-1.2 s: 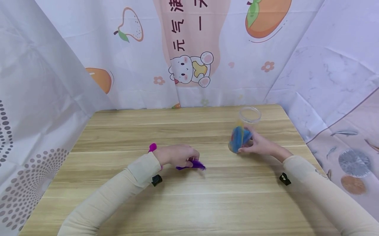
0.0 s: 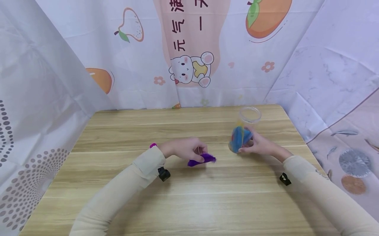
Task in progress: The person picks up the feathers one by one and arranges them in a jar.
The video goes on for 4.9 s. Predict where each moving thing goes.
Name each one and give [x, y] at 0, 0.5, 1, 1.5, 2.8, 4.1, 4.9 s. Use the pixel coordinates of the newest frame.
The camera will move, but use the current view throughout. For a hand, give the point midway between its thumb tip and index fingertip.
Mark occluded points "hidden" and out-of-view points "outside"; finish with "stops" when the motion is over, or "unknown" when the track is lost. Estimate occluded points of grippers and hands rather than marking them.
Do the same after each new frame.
purple feather: [203, 159] [213, 153] [223, 152] [234, 147] [253, 132] [253, 107] [256, 106]
left hand: [202, 162] [214, 156] [224, 154] [235, 148] [255, 133] [255, 108] [257, 105]

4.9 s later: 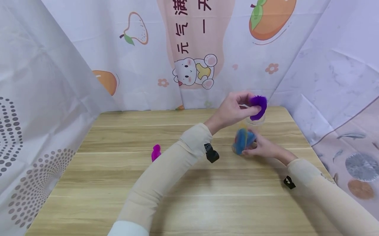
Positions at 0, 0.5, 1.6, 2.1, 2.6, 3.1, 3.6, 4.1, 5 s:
purple feather: [259, 108] [262, 107] [259, 102] [255, 116] [246, 141] stops
left hand: [260, 107] [263, 106] [260, 102] [259, 103] [257, 103] [247, 105] [223, 121] [190, 140] [156, 163]

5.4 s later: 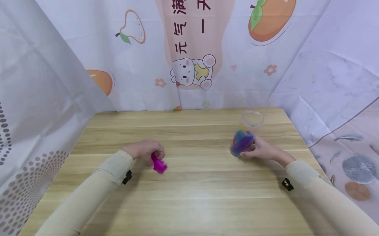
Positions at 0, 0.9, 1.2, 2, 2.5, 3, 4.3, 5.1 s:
magenta feather: [158, 163] [155, 166] [154, 165] [155, 165] [159, 167] [168, 158] [221, 133] [240, 116]
left hand: [152, 165] [152, 166] [153, 165] [150, 168] [152, 171] [165, 160] [216, 134] [236, 115]

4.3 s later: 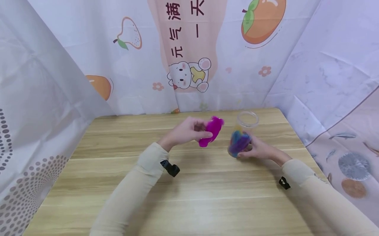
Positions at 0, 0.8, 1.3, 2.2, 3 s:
magenta feather: [211, 131] [230, 114] [240, 107] [253, 105] [254, 104]
left hand: [211, 134] [230, 115] [241, 107] [255, 105] [255, 107]

